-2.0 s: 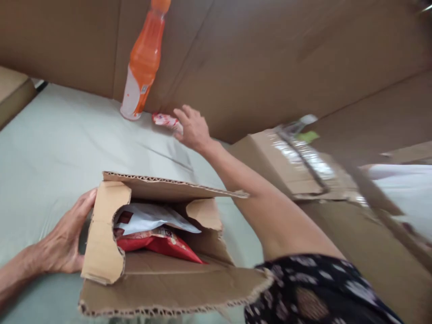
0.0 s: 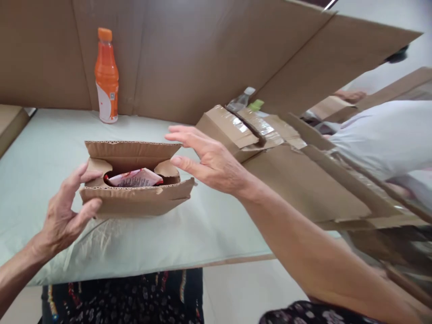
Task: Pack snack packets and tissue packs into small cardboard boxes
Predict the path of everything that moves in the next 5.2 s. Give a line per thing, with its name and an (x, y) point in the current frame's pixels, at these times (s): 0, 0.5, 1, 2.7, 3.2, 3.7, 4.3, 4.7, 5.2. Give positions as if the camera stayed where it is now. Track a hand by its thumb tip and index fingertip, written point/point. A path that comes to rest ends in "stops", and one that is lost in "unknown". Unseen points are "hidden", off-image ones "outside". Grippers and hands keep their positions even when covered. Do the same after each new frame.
small cardboard box with notched flaps: (135, 183) (125, 185) (180, 176) (258, 184) (258, 184) (258, 184) (258, 184) (260, 176) (286, 180)
left hand: (100, 196)/(86, 160) (88, 202)/(102, 179) (155, 180)/(179, 163) (164, 229)/(166, 218) (161, 227)/(165, 216) (157, 216)/(164, 208) (155, 214)/(167, 205) (180, 220)/(194, 215) (203, 221)/(222, 208)
right hand: (170, 160)/(160, 144) (154, 197)/(148, 174) (211, 208)/(212, 179) unknown

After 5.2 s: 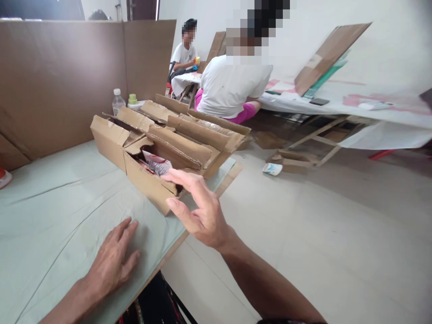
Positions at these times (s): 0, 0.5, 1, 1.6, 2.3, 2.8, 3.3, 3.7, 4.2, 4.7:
small cardboard box with notched flaps: (152, 178) (153, 180) (155, 180) (51, 309) (82, 288) (76, 299) (72, 293) (70, 294) (74, 272) outside
small pink and white snack packet: (157, 164) (157, 164) (157, 164) (157, 164) (73, 277) (63, 285) (100, 112) (45, 165) (18, 189) (18, 189)
red snack packet: hidden hidden hidden outside outside outside (81, 145) (58, 181) (37, 204) (37, 204)
white snack packet with brown print: hidden hidden hidden (56, 298) (56, 298) (57, 219) (58, 160) (47, 174) (39, 185) (39, 185)
left hand: (131, 247)/(138, 223) (152, 231)/(155, 209) (147, 227)/(146, 201) unknown
right hand: (170, 196)/(163, 172) (166, 176)/(159, 169) (157, 190)/(153, 183) outside outside (38, 311)/(44, 318) (70, 196)/(79, 193) (39, 177)/(46, 173) unknown

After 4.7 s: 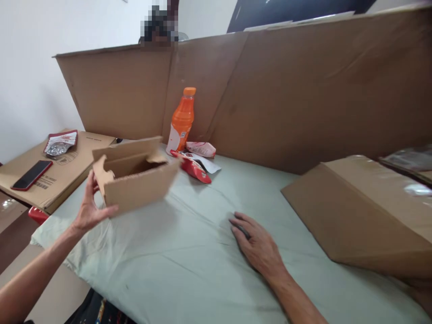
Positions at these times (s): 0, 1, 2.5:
small brown cardboard box: outside outside (258, 313)
right hand: (232, 226)/(226, 222) (228, 210)/(225, 203) unknown

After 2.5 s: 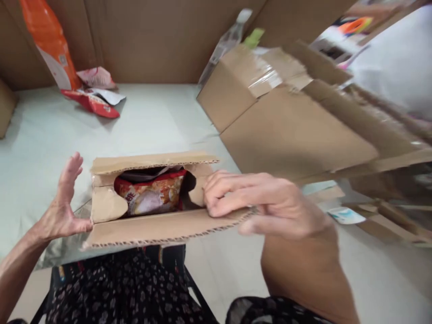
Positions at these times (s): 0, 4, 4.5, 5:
small brown cardboard box: (294, 135) (294, 135) (219, 150) (170, 195)
right hand: (244, 222)/(212, 223) (216, 118)/(218, 101) (247, 151)/(254, 165) (178, 215)/(163, 208)

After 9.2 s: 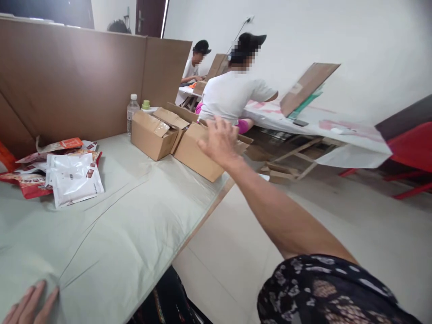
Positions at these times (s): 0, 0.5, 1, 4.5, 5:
small cardboard box with torn tape: (201, 153) (187, 178) (124, 300) hidden hidden
purple tissue pack: hidden hidden (110, 298) (112, 199) (110, 187)
right hand: (196, 141)/(201, 130) (191, 170)/(198, 177) (135, 295)/(117, 288) (103, 192)/(102, 189) (149, 152)/(146, 142)

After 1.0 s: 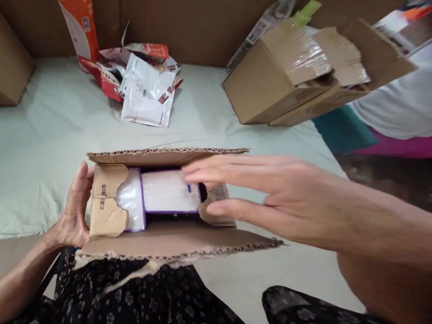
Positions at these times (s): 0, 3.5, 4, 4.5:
short cardboard box with shiny tape: (277, 76) (277, 76) (277, 76) (270, 70)
purple tissue pack: (171, 192) (170, 125) (174, 111) (174, 111)
right hand: (206, 202)/(178, 189) (170, 108)/(168, 106) (268, 75)/(278, 53) (305, 68)/(301, 61)

